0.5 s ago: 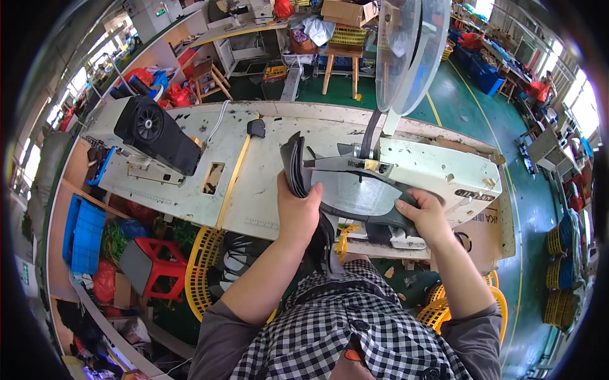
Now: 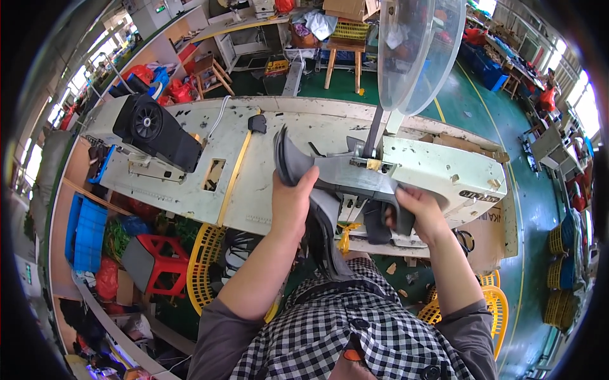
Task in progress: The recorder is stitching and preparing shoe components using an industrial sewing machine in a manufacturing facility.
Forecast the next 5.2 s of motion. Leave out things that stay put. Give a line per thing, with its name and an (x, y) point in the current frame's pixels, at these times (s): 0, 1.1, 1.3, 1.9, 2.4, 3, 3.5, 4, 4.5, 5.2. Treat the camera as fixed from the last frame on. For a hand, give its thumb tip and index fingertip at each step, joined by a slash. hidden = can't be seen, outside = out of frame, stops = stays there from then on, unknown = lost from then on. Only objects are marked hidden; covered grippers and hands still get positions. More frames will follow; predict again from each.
stack of grey shoe uppers: (303, 190) (303, 186) (305, 184) (294, 240) (320, 222) (276, 212) (303, 245) (288, 220) (305, 186) (321, 223)
grey and black shoe upper: (354, 178) (339, 160) (339, 160) hidden hidden hidden hidden hidden hidden hidden
grey and black shoe upper: hidden (359, 196) (359, 192) (358, 177) (358, 177) (358, 177) (358, 177) (358, 177) hidden hidden
grey and black shoe upper: hidden hidden hidden hidden hidden hidden hidden (352, 242) (360, 192) (362, 179)
chain of joined shoe uppers: hidden hidden hidden (335, 153) (330, 148) (302, 150) (284, 157) stops
left hand: (313, 170)/(296, 160) (321, 180)/(305, 165) (320, 177)/(307, 163) (291, 215)/(292, 210) (314, 172)/(315, 166) (269, 185)/(267, 182) (316, 246)/(295, 216) (308, 230)/(279, 195) (320, 180)/(304, 162) (310, 226)/(309, 189)
right hand: (405, 186)/(400, 180) (402, 198)/(397, 198) (398, 195)/(394, 193) (374, 240)/(379, 232) (379, 175)/(388, 167) (374, 182)/(378, 176) (319, 294)/(321, 245) (400, 246)/(400, 232) (401, 192)/(395, 194) (339, 275)/(356, 224)

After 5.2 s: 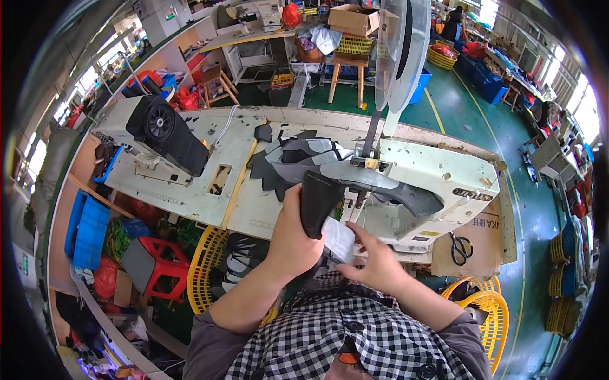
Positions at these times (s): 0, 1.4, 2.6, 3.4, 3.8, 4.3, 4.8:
stack of grey shoe uppers: (322, 220) (326, 228) (308, 217) (286, 208) (304, 176) (305, 170) hidden
grey and black shoe upper: (337, 239) (360, 178) hidden hidden hidden hidden hidden
grey and black shoe upper: hidden (338, 247) (352, 178) (359, 179) hidden hidden hidden
grey and black shoe upper: hidden hidden hidden (329, 231) (359, 197) (356, 184) (355, 181)
left hand: (311, 221)/(311, 187) (331, 222)/(330, 191) (305, 181)/(292, 175) (310, 211)/(312, 181) (319, 183)/(301, 168) (326, 172)/(310, 161) (351, 251)/(374, 228)
right hand: (338, 272)/(355, 225) (336, 284)/(342, 240) (413, 201)/(388, 192) (363, 264)/(372, 245) (400, 206)/(397, 198) (396, 179)/(395, 173) (334, 297)/(341, 254)

